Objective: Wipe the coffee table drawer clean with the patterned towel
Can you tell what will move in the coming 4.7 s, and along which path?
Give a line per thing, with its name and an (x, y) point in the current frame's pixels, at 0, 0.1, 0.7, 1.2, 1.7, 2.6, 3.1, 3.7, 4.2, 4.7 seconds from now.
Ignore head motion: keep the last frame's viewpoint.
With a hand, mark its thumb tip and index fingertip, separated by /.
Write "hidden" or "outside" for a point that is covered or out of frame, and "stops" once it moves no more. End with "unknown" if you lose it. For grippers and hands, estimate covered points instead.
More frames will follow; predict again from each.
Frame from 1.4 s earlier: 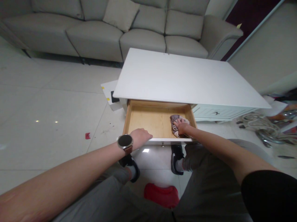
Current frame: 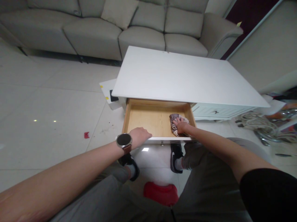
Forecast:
patterned towel: (177, 123) (177, 123) (177, 123) (177, 123) (177, 123) (177, 123) (178, 123) (178, 124) (180, 117) (159, 111)
right hand: (178, 134)/(172, 122) (178, 134)/(172, 122) (179, 133)/(172, 122) (178, 133)/(172, 122) (178, 133)/(173, 122) (178, 133)/(172, 121) (177, 133)/(172, 121) (177, 134)/(172, 123) (178, 117)/(182, 112) (156, 108)/(159, 105)

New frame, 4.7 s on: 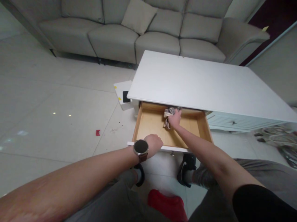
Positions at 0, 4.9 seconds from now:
patterned towel: (170, 116) (205, 141)
right hand: (168, 113)/(171, 110) (202, 137)/(202, 138)

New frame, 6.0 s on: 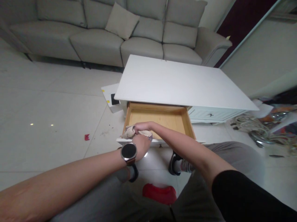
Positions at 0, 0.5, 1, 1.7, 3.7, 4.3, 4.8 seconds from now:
patterned towel: hidden (166, 136) (182, 123) (143, 118) (138, 121) (156, 116) (177, 114)
left hand: (147, 141)/(146, 142) (146, 142)/(145, 145) (143, 137)/(142, 140) (145, 135)/(144, 138) stops

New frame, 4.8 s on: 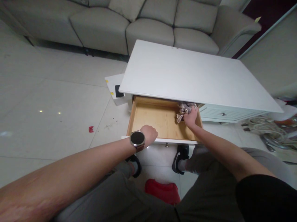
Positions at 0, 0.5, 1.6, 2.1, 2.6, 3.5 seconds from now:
patterned towel: (186, 111) (153, 104) (167, 122) (199, 110) (202, 92) (192, 96)
wooden drawer with white front: (166, 121) (166, 122) (167, 123) (169, 119) (175, 122) (175, 122)
left hand: (151, 135)/(151, 138) (152, 136)/(151, 138) (150, 134)/(150, 137) (150, 124)/(150, 124) (183, 94)/(185, 95) (183, 91)/(184, 91)
right hand: (188, 114)/(188, 108) (151, 105)/(148, 102) (170, 121)/(166, 118) (200, 106)/(193, 101) unknown

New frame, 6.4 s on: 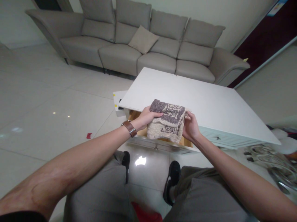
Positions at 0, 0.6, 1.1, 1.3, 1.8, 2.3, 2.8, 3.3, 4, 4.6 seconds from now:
patterned towel: (167, 121) (175, 114) (187, 107) stops
wooden drawer with white front: (157, 140) (157, 140) (157, 140) (157, 140) (161, 134) (161, 127) (160, 124) stops
left hand: (164, 115)/(163, 109) (163, 114)/(160, 110) (160, 125)/(160, 123) (152, 138)/(154, 133) (140, 138)/(146, 137) (144, 122)/(152, 110) (146, 119)/(153, 107) (147, 119)/(153, 107) (148, 114)/(154, 106) (148, 113)/(154, 106)
right hand: (185, 111)/(176, 112) (181, 111)/(183, 107) unknown

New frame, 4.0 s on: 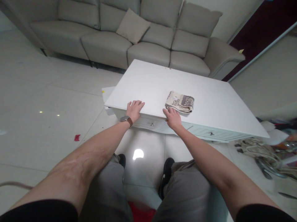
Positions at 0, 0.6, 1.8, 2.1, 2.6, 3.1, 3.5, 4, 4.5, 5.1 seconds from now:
left hand: (139, 113)/(145, 104) (139, 112)/(146, 104) (139, 112)/(146, 104) (140, 114)/(145, 104) (155, 124)/(160, 121) (162, 122)/(170, 112) (157, 124)/(164, 119) (158, 133)/(162, 136) (162, 146)/(167, 140) (161, 153)/(168, 144)
right hand: (167, 119)/(163, 110) (167, 118)/(163, 109) (177, 118)/(175, 118) (181, 119)/(179, 121) (172, 129)/(163, 128) (169, 121)/(165, 120) (167, 118)/(163, 119) (163, 127)/(161, 129) (167, 131)/(163, 131) (169, 133)/(166, 134)

